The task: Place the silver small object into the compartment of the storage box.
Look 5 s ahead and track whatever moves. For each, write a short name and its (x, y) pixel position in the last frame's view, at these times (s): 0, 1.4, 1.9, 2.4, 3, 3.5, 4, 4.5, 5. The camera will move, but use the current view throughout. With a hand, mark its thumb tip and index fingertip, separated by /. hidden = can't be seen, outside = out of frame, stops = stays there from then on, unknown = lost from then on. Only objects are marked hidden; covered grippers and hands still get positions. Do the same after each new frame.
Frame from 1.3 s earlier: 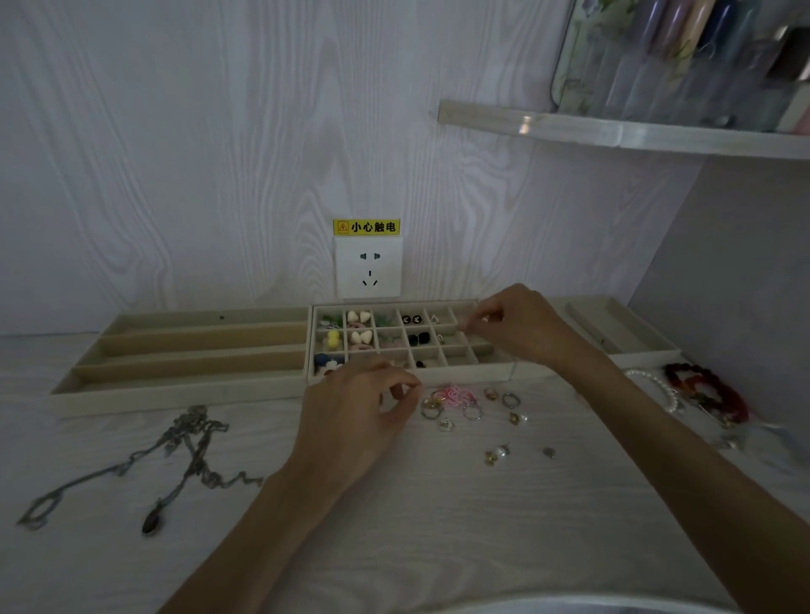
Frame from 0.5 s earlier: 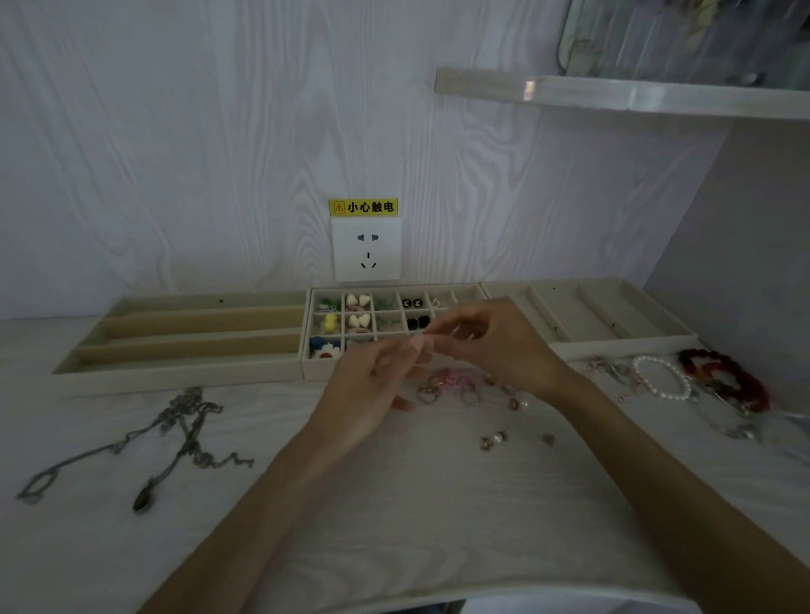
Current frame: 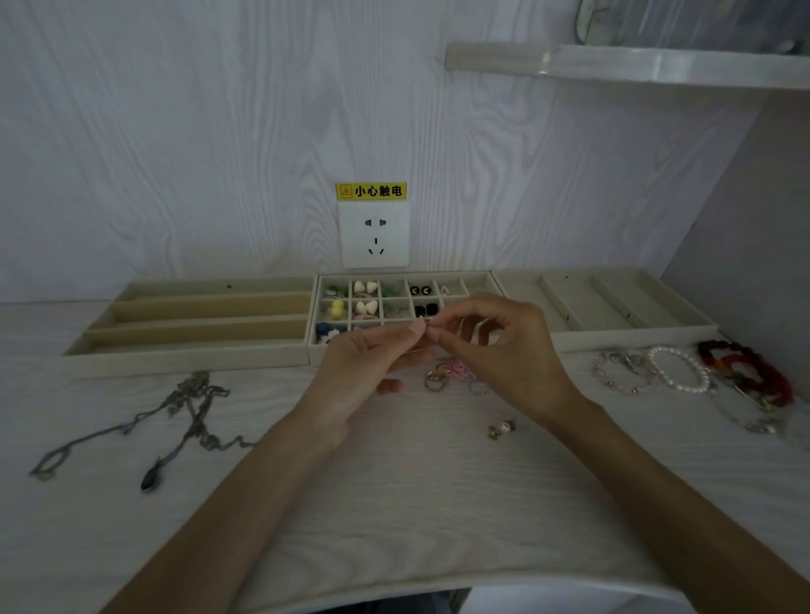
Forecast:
small gold and silver earring: (427, 323) (433, 349) (427, 331) (429, 328) (468, 299) (457, 309) stops
shiny silver stud earring: (508, 427) (508, 427) (508, 427) (508, 427) (508, 427) (508, 427) (508, 427) (507, 426) (502, 395)
left hand: (424, 321)/(436, 327) (435, 350)/(435, 347) (421, 337)/(427, 325) (426, 335)/(432, 316) (396, 341)/(382, 320) (397, 341)/(379, 333) (396, 346)/(385, 334) (433, 392)/(450, 381) (525, 438)/(504, 417)
right hand: (429, 331)/(430, 319) (425, 358)/(426, 349) (436, 342)/(430, 320) (436, 327)/(430, 325) (465, 292)/(466, 295) (450, 297)/(457, 304) (472, 282)/(468, 287) (514, 429)/(502, 417) (498, 394)/(496, 391)

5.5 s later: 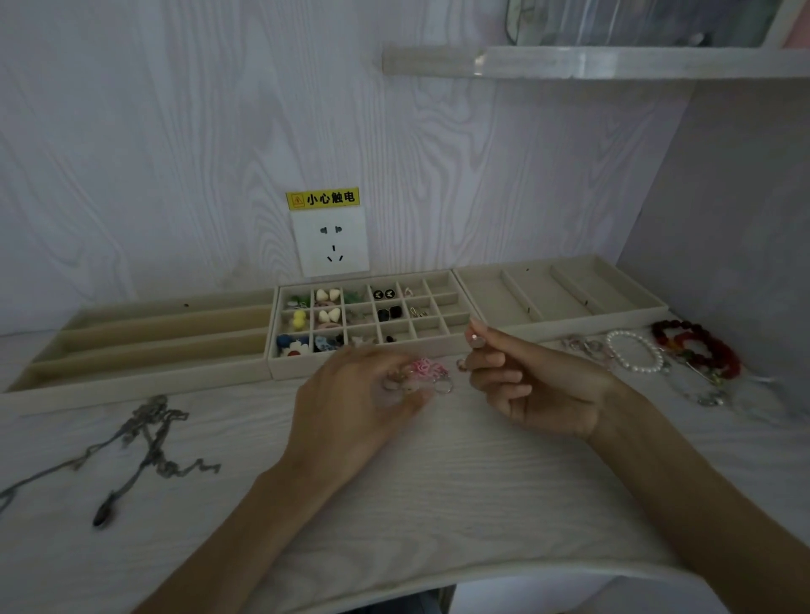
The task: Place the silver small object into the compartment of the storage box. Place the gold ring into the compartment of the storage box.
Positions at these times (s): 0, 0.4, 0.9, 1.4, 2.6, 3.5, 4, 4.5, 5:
shiny silver stud earring: (475, 338) (434, 362) (424, 354) (424, 362) (434, 287) stops
gray silver stud earring: (519, 421) (519, 421) (519, 421) (519, 421) (519, 421) (519, 421) (521, 422) (504, 375) (466, 374)
left hand: (435, 388)/(426, 361) (436, 375)/(448, 370) (425, 362)/(432, 362) (423, 369)/(442, 358) (253, 307)/(255, 323) (275, 305)/(276, 320) (455, 382)/(462, 382) (494, 411)/(507, 398) (454, 364)/(466, 371)
right hand: (464, 325)/(469, 341) (431, 347)/(415, 366) (429, 352)/(412, 346) (430, 359)/(423, 347) (430, 283)/(434, 281) (475, 319)/(479, 318) (521, 436)/(515, 414) (512, 371)/(489, 374) (460, 345)/(444, 353)

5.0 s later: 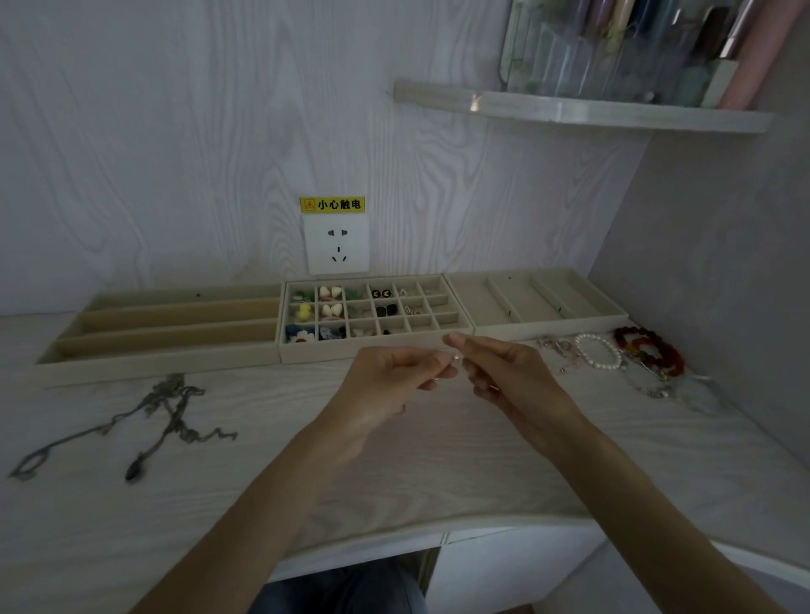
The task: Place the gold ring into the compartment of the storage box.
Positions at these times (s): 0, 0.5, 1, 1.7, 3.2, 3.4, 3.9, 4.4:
gray silver stud earring: (456, 360) (429, 339) (444, 289) (434, 288) hidden hidden hidden hidden
left hand: (446, 350)/(456, 356) (423, 337)/(433, 335) (355, 296)/(360, 291) (278, 303)/(277, 298) (410, 273)/(423, 268) (423, 274)/(431, 273) (426, 278)/(432, 282) (426, 282)/(429, 282)
right hand: (452, 334)/(438, 342) (434, 337)/(429, 332) (440, 284)/(441, 277) (430, 285)/(434, 281) (476, 280)/(444, 279) (467, 281)/(433, 285) (459, 281)/(428, 287) (460, 275)/(431, 286)

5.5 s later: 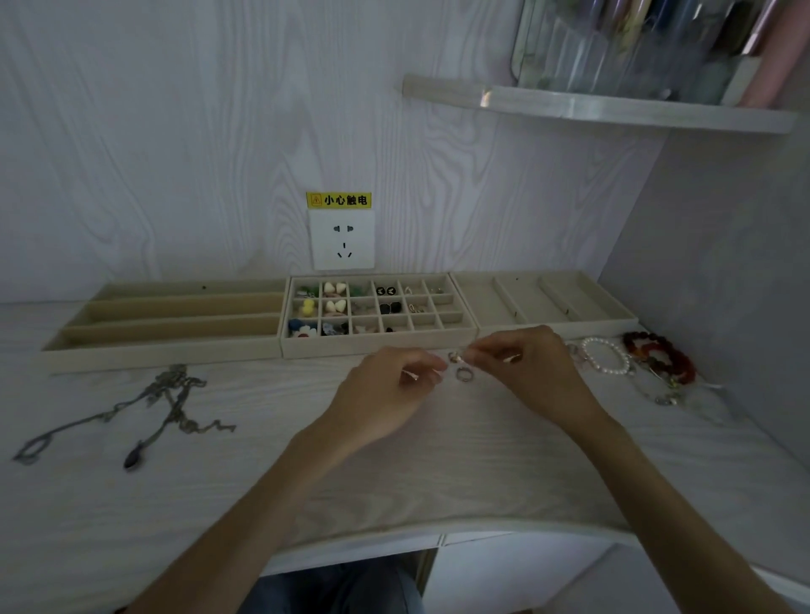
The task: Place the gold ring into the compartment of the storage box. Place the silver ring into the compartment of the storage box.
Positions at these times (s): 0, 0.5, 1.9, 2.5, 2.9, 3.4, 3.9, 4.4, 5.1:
gold pearl earring: (410, 378) (410, 378) (410, 378) (410, 378) (410, 378) (410, 378) (410, 378) (401, 374) (414, 329)
gold pearl earring: (459, 357) (435, 338) (429, 337) (450, 280) (440, 306) stops
left hand: (438, 368)/(455, 364) (444, 355)/(445, 321) (427, 334)/(441, 330) (381, 310)/(384, 304) (381, 320)/(379, 322) (371, 323)/(378, 320) (367, 322)/(378, 317) (376, 328)/(386, 323) (414, 329)/(422, 322)
right hand: (464, 353)/(460, 351) (445, 329)/(430, 334) (428, 330)/(424, 327) (449, 276)/(448, 270) (436, 303)/(437, 302) (434, 304)/(434, 298) (428, 312)/(428, 308) (394, 369)/(392, 365) (416, 323)/(404, 321)

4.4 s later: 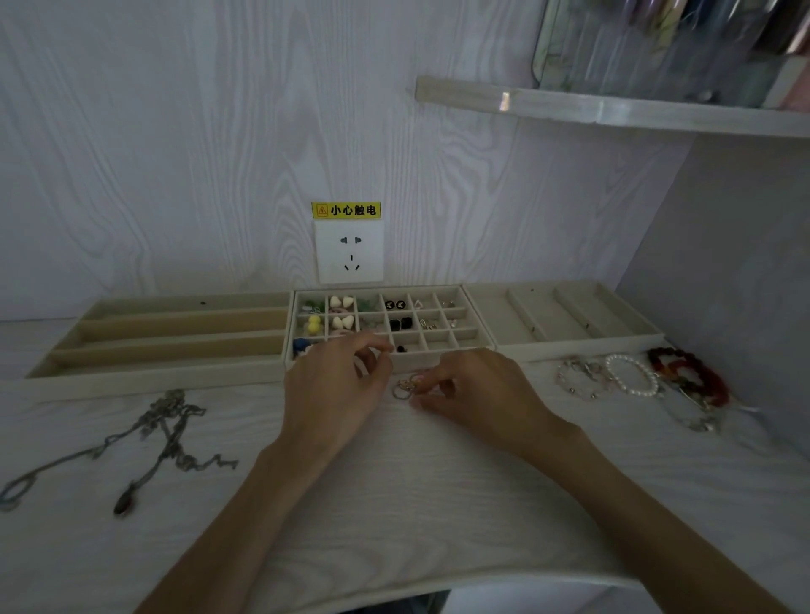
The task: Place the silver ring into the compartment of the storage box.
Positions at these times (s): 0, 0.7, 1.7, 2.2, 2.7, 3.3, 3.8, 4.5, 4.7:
gold pearl earring: (415, 398) (430, 351) (443, 325) (464, 313) (459, 320) stops
left hand: (388, 350)/(399, 344) (432, 353)/(441, 347) (413, 361)/(426, 340) (396, 351)/(400, 338) (395, 352)/(399, 338) (393, 352)/(399, 336) (392, 327)/(398, 316) (440, 315)/(448, 301) (438, 314)/(450, 298)
right hand: (408, 395)/(405, 389) (433, 346)/(419, 342) (448, 326)/(445, 309) (466, 312)/(462, 307) (454, 317)/(452, 310) (453, 317)/(451, 309) (463, 299)/(457, 297) (485, 299)/(457, 309) (485, 299)/(457, 313)

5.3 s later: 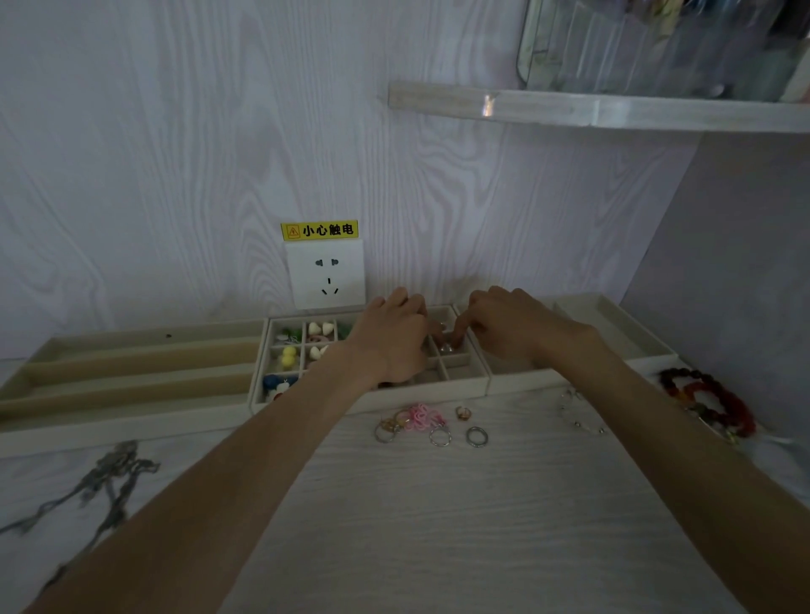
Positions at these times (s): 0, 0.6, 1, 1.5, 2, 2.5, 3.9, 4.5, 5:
small gold ring: (463, 413) (463, 413) (463, 411) (438, 382) (424, 401) (414, 404) (405, 408) (425, 399) (419, 392)
left hand: (426, 339)/(449, 321) (373, 368)/(396, 354) (360, 379)/(372, 377) (420, 413)/(430, 400) (419, 407)/(426, 389) (411, 404)/(411, 399) (421, 414)/(404, 390) (415, 406)/(418, 394) (421, 412)/(427, 394)
right hand: (471, 322)/(445, 339) (468, 393)/(460, 394) (457, 409)/(459, 404) (436, 380)/(442, 394) (422, 407)/(403, 410) (418, 392)/(405, 385) (413, 407)/(405, 400) (428, 401)/(417, 417) (418, 392)/(405, 409)

